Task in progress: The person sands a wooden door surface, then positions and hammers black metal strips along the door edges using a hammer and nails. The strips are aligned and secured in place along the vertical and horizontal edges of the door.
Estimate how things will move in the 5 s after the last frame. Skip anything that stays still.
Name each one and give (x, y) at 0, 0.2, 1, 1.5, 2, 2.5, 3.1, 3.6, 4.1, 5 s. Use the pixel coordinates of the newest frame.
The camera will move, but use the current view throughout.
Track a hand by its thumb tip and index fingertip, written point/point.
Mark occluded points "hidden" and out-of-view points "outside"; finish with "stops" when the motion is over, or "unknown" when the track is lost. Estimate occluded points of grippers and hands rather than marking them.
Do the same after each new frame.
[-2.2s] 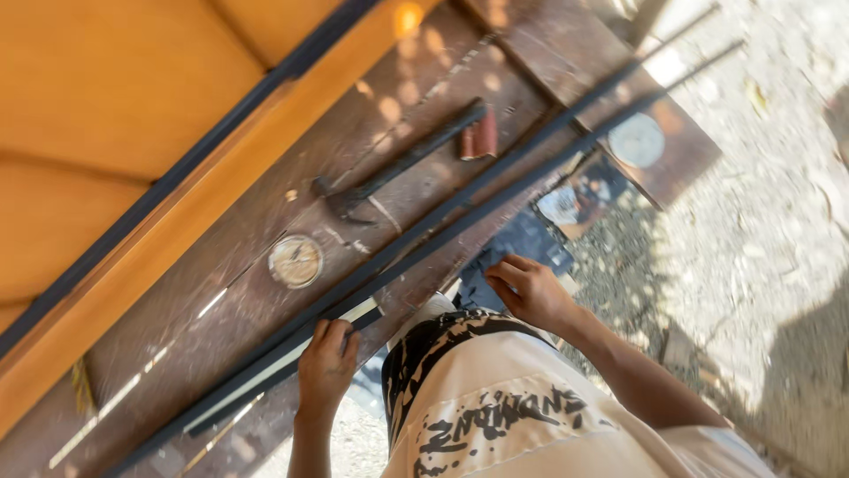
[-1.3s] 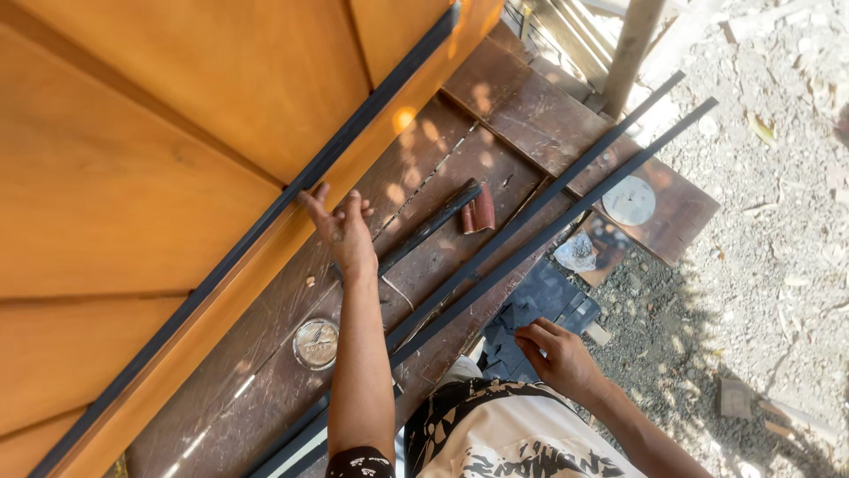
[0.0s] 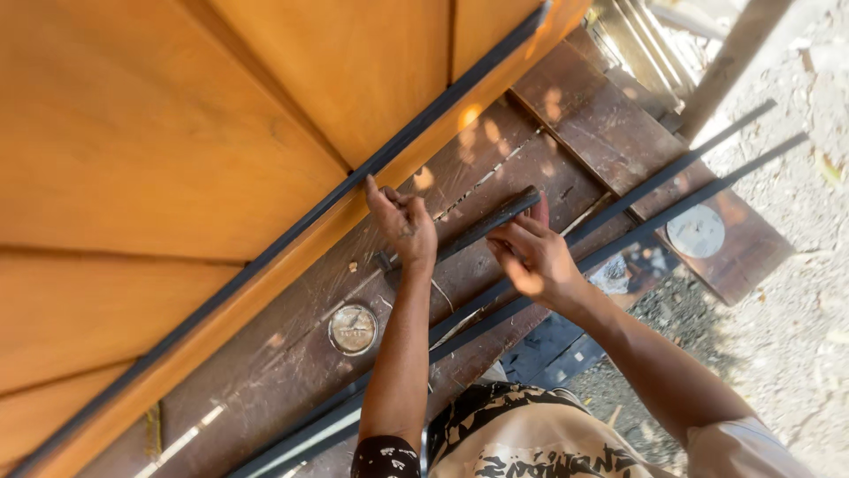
short black trim strip: (455, 92) (455, 92) (454, 93) (483, 106) (542, 228) (334, 256) (275, 255) (259, 264) (248, 272) (235, 281)
left hand: (411, 194)/(367, 168) (408, 180)/(377, 162) (399, 185)/(379, 166) (431, 189)/(422, 190) (476, 313)/(469, 314) (241, 331)/(230, 329) (188, 339)/(177, 341) (164, 350)/(158, 357) (154, 357)/(147, 366) (150, 363)/(137, 376)
right hand: (498, 247)/(498, 239) (449, 253)/(444, 229) (417, 138)/(407, 150) (438, 146)/(431, 161) (542, 216)/(523, 232) (420, 186)/(427, 178) (368, 185)/(367, 171) (349, 203)/(346, 188) (334, 217)/(336, 200) (325, 225)/(324, 208)

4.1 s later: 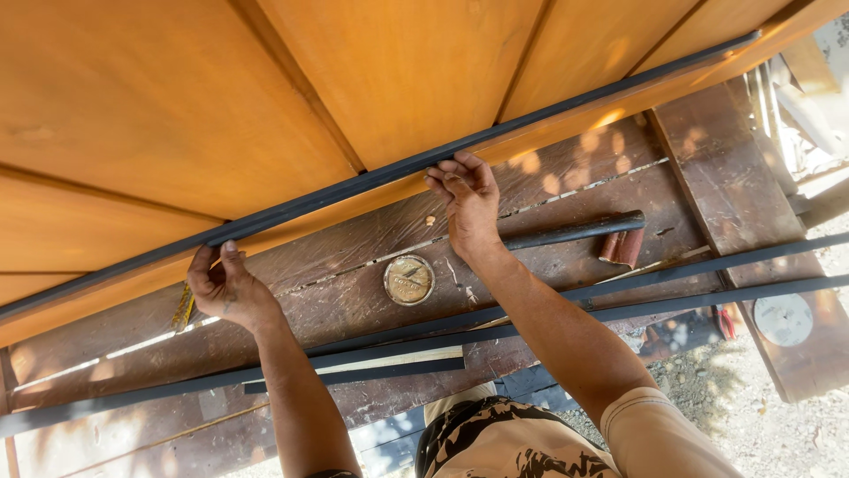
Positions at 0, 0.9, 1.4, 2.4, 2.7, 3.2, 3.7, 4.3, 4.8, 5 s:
black-handled claw hammer: (541, 238) (541, 238) (541, 238) (541, 238) (541, 238) (541, 238) (541, 238) (569, 306) outside outside
short black trim strip: (342, 195) (325, 199) (321, 201) (306, 198) stops
left hand: (228, 242)/(218, 248) (218, 247)/(203, 255) (204, 244)/(194, 252) (258, 362)/(279, 364) (338, 462)/(345, 457) (395, 341)/(394, 341) (409, 281)/(416, 273) (318, 366)/(323, 363) (337, 368)/(339, 364) (397, 234)/(398, 238)
right hand: (449, 174)/(456, 158) (437, 178)/(444, 161) (434, 194)/(436, 162) (587, 400)/(576, 390) outside outside (512, 294)/(513, 277) (507, 292)/(520, 277) outside outside/(490, 467)

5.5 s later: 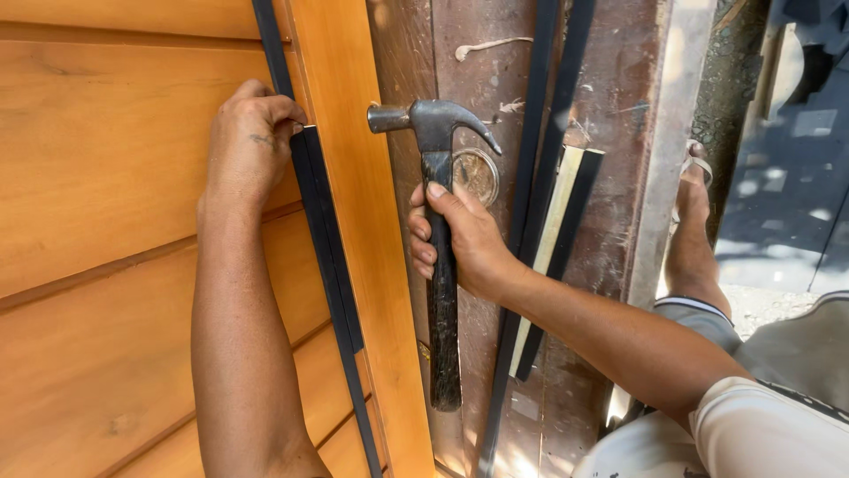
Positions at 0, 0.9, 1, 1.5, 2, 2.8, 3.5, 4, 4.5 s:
black-handled claw hammer: (439, 239) (383, 213) (369, 214) (366, 210) (353, 209) (378, 204) (353, 192) (379, 201) hidden
short black trim strip: (333, 242) (337, 245) (337, 244) (337, 242) (335, 240) (339, 255) (338, 258) (343, 249) hidden
left hand: (294, 124)/(303, 119) (284, 121)/(296, 126) (284, 122)/(294, 128) (285, 121)/(293, 125) (281, 122)/(289, 126) (318, 165)/(298, 174) (321, 167)/(300, 181) (326, 166)/(302, 181) (356, 27)/(348, 50)
right hand: (434, 186)/(419, 204) (370, 187)/(369, 198) (357, 190)/(357, 200) (351, 188)/(353, 196) (340, 197)/(344, 206) (371, 192)/(366, 200) (349, 189)/(347, 195) (357, 187)/(353, 172) (706, 194)/(701, 192)

